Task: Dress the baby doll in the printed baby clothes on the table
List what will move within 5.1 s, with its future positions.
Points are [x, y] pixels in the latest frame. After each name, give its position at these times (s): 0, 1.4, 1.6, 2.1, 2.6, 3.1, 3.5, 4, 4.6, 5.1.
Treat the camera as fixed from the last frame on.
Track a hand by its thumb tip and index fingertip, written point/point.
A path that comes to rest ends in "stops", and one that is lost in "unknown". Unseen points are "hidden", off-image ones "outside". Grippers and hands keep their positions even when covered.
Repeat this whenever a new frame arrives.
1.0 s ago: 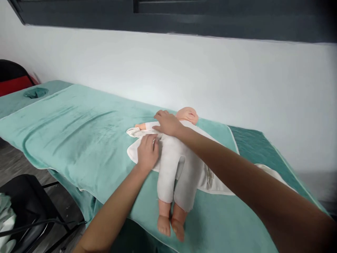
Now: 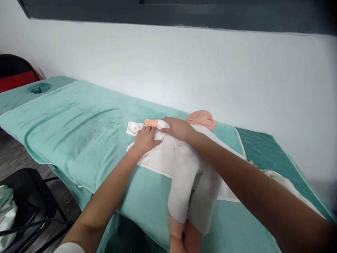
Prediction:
baby doll: [192, 160] [193, 162] [191, 161] [188, 162] [187, 160] [198, 157] [202, 155] [200, 153] [191, 151] [189, 151]
printed baby shirt: [157, 153] [157, 151] [156, 152] [158, 154] [158, 150] [164, 151] [163, 154] [157, 130] [164, 130] [158, 131]
left hand: [161, 140]/[157, 129] [148, 126]/[144, 126] [155, 128]/[151, 127] [170, 142]/[169, 139] [163, 134]/[159, 130] [167, 133]/[163, 133] [165, 131]/[167, 133] [182, 120]/[184, 118] [170, 139]/[167, 134] [157, 150]/[157, 141]
right hand: [161, 129]/[164, 126] [161, 134]/[164, 131] [160, 134]/[164, 132] [170, 131]/[166, 125] [180, 128]/[181, 124] [222, 146]/[221, 145] [222, 147]/[219, 144] [211, 149]/[211, 141] [206, 150]/[205, 140] [206, 151]/[205, 140]

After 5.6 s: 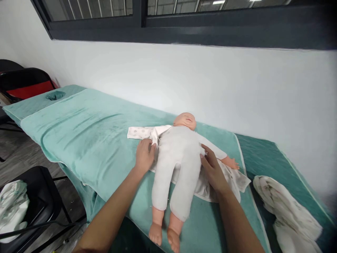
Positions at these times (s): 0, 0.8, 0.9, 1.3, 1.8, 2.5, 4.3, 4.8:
printed baby shirt: [156, 135] [170, 144] [169, 145] [167, 146] [171, 148] [170, 146] [166, 145] [167, 145]
left hand: [154, 144]/[154, 145] [179, 181]/[184, 170] [172, 178]/[177, 168] [169, 174]/[172, 175] [156, 164]/[160, 160] [153, 169]/[158, 157] [125, 132]/[127, 125] [130, 131]/[132, 127]
right hand: [200, 154]/[201, 145] [206, 151]/[207, 145] [206, 149]/[206, 144] [172, 131]/[175, 132] [191, 132]/[193, 130] [199, 151]/[195, 148] unknown

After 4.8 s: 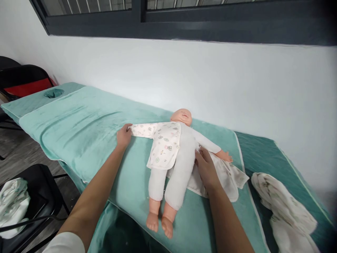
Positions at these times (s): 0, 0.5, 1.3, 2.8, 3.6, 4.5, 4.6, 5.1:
baby doll: [177, 151] [177, 151] [177, 151] [172, 142] [173, 148] [174, 151] stops
printed baby shirt: [166, 143] [166, 142] [193, 164] [219, 167] [194, 152] [180, 144] [178, 144] [177, 145]
left hand: [130, 129]/[131, 125] [129, 127]/[130, 121] [203, 132]/[202, 126] [206, 145]/[207, 142] [202, 146]/[208, 143] [160, 145]/[164, 141] [150, 159]/[155, 152] [149, 160]/[153, 153]
right hand: [195, 150]/[192, 146] [195, 150]/[192, 146] [228, 159]/[225, 162] [253, 155]/[239, 149] [197, 172]/[188, 154] [193, 169]/[194, 167] [194, 170]/[195, 168] [192, 175]/[197, 173]

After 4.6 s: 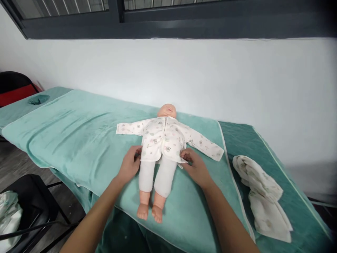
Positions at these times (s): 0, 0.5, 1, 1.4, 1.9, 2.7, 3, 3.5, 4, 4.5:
baby doll: [163, 144] [163, 144] [163, 144] [163, 144] [163, 144] [163, 144] [163, 144] [163, 144] [163, 139] [156, 141]
left hand: [140, 156]/[144, 148] [140, 157]/[143, 149] [136, 157]/[138, 152] [136, 158]/[138, 152] [137, 157]/[139, 153] [132, 154]/[135, 160] [138, 147]/[139, 144] [150, 131]/[148, 129] [151, 127]/[149, 126] [145, 146]/[146, 138]
right hand: [181, 161]/[181, 159] [180, 166]/[185, 163] [188, 168]/[190, 157] [185, 171]/[184, 155] [172, 160]/[166, 148] [183, 159]/[182, 152] [187, 152]/[186, 151] [182, 141]/[185, 145] [182, 136]/[184, 139] [178, 154]/[188, 144]

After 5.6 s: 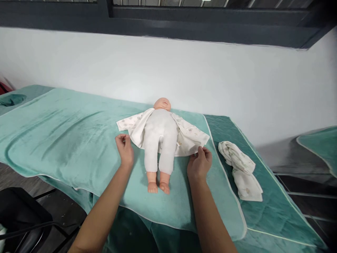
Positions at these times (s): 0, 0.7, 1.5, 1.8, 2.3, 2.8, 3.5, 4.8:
printed baby shirt: [179, 134] [180, 133] [140, 125] stops
printed baby pants: [242, 169] [242, 169] [212, 164] [158, 209] [112, 220] [114, 205] outside [150, 208]
left hand: [127, 136]/[126, 136] [140, 143]/[142, 142] [149, 180]/[152, 177] [158, 209]/[156, 173] [132, 162]/[129, 145] [127, 156]/[127, 144] [172, 186]/[167, 154] [174, 185]/[171, 173]
right hand: [200, 146]/[202, 148] [185, 150]/[186, 142] [216, 160]/[215, 159] [160, 179]/[161, 166] [135, 184]/[134, 165] [147, 181]/[152, 184] [161, 155]/[170, 154] [179, 146]/[176, 152]

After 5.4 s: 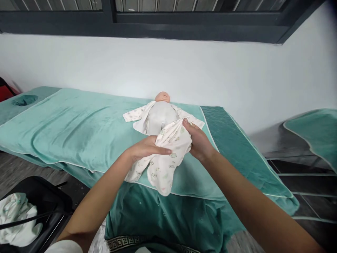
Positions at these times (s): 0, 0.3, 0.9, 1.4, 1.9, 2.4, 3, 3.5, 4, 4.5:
printed baby pants: [164, 156] [163, 152] [164, 155] [166, 169] [165, 168] [169, 162] [166, 147] [166, 143] [161, 140] [160, 140]
left hand: [174, 153]/[176, 146] [171, 141]/[172, 138] [169, 139]/[168, 136] [168, 154]/[169, 155] [173, 156]/[173, 154] [173, 162]/[176, 153] [164, 133]/[167, 131] [165, 124]/[168, 123] [163, 123]/[163, 124] [164, 130]/[165, 129]
right hand: [182, 120]/[171, 119] [169, 143]/[164, 138] [174, 143]/[167, 140] [171, 157]/[169, 156] [175, 159]/[173, 153] [182, 153]/[179, 151] [181, 138]/[179, 135] [180, 131]/[180, 131] [173, 132]/[172, 126] [168, 127]/[169, 122]

